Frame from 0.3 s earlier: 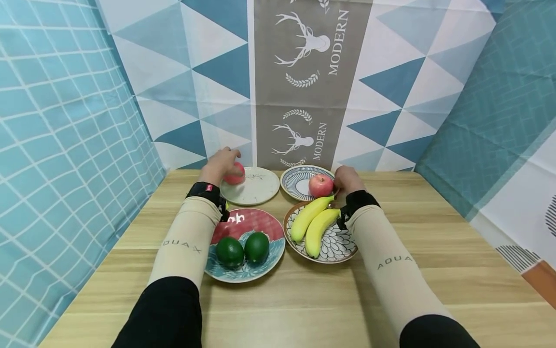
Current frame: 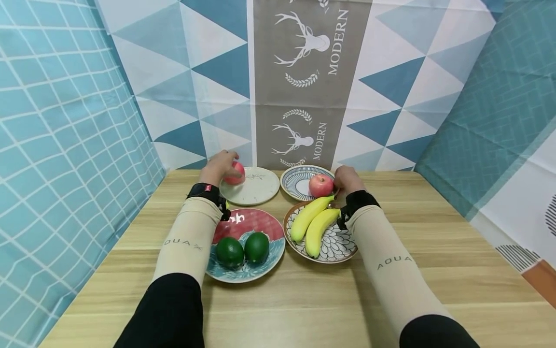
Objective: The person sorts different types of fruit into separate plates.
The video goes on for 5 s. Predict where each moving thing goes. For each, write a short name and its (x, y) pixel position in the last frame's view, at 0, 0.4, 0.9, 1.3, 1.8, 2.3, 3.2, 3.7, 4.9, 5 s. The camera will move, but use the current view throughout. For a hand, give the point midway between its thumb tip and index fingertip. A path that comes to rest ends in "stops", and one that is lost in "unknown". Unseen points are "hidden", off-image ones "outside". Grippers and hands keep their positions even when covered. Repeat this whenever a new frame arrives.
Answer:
red apple: (235, 173) (235, 173) (234, 172) (240, 169) (257, 160) (280, 158) (299, 171) (301, 178) stops
left hand: (234, 167) (234, 169) (234, 171) (240, 170) (257, 161) (282, 158) (300, 174) (303, 177) (280, 170) (275, 170)

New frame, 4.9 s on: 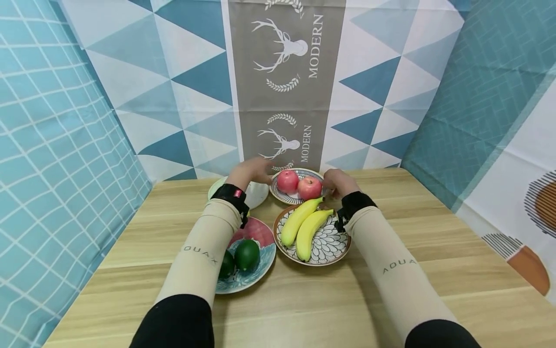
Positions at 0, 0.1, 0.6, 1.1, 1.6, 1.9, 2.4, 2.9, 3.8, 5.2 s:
left hand: (267, 175) (261, 175) (238, 166) (217, 167) (201, 168) (196, 173) stops
right hand: (319, 187) (318, 184) (316, 173) (325, 170) (339, 172) (344, 173) (348, 173) stops

